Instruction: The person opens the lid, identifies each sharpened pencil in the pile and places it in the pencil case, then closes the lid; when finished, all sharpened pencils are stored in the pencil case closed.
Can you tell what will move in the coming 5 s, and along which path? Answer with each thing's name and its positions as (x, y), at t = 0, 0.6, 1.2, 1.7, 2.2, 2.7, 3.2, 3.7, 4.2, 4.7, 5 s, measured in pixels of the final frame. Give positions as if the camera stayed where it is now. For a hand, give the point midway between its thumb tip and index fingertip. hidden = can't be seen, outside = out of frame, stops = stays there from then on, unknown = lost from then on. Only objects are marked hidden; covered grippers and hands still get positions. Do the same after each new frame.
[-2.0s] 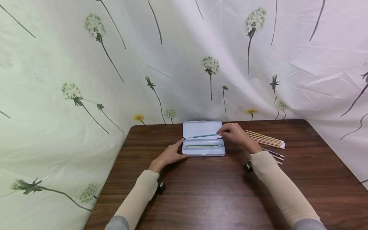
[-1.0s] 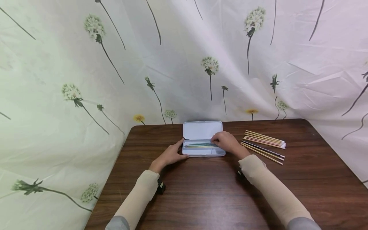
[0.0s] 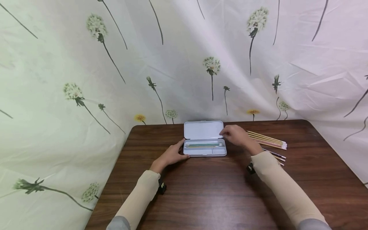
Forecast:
red pencil: (267, 143) (267, 143) (267, 143) (267, 143) (265, 143) (265, 143) (265, 144) (265, 141) (251, 137) (229, 132) (217, 132)
right hand: (214, 135) (246, 131) (266, 138) (269, 144) (268, 146) (267, 147) (267, 147) (267, 144) (254, 137) (231, 132) (220, 132)

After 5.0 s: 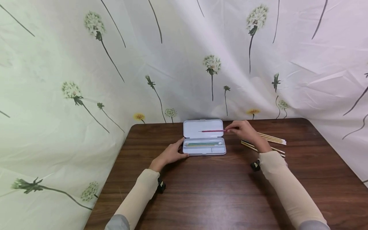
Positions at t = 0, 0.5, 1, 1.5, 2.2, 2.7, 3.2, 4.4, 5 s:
red pencil: (217, 131) (207, 135) (203, 139) stops
right hand: (219, 131) (209, 133) (204, 137) (204, 141) (205, 140) (217, 134) (242, 130) (269, 143) (269, 144)

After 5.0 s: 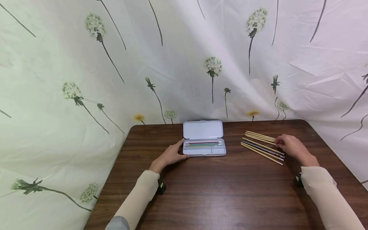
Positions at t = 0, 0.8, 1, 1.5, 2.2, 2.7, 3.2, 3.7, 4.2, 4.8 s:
orange pencil: (265, 139) (265, 139) (264, 138) (257, 137) (229, 132) (213, 134) (204, 138) stops
right hand: (269, 145) (268, 145) (268, 144) (260, 139) (232, 133) (216, 133) (208, 137) (206, 139) (206, 141) (209, 140)

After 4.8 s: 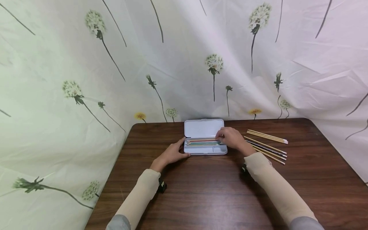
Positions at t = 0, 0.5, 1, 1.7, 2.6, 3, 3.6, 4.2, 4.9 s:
yellow pencil: (267, 135) (267, 135) (267, 135) (268, 135) (268, 135) (268, 134) (270, 132) (257, 128) (225, 130)
right hand: (210, 138) (230, 130) (260, 128) (272, 136) (271, 137) (271, 137) (271, 136) (258, 131) (228, 130)

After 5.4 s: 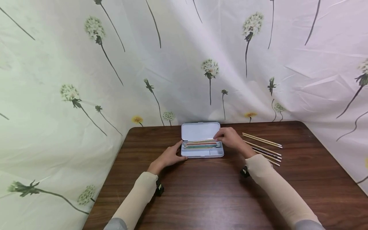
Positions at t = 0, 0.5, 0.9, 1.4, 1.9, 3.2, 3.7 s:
pale blue pencil case lid: (201, 131) (201, 131) (201, 131) (201, 131) (201, 131) (202, 145) (202, 147)
right hand: (207, 139) (204, 143) (203, 145) (203, 140) (200, 125) (190, 150) (190, 156)

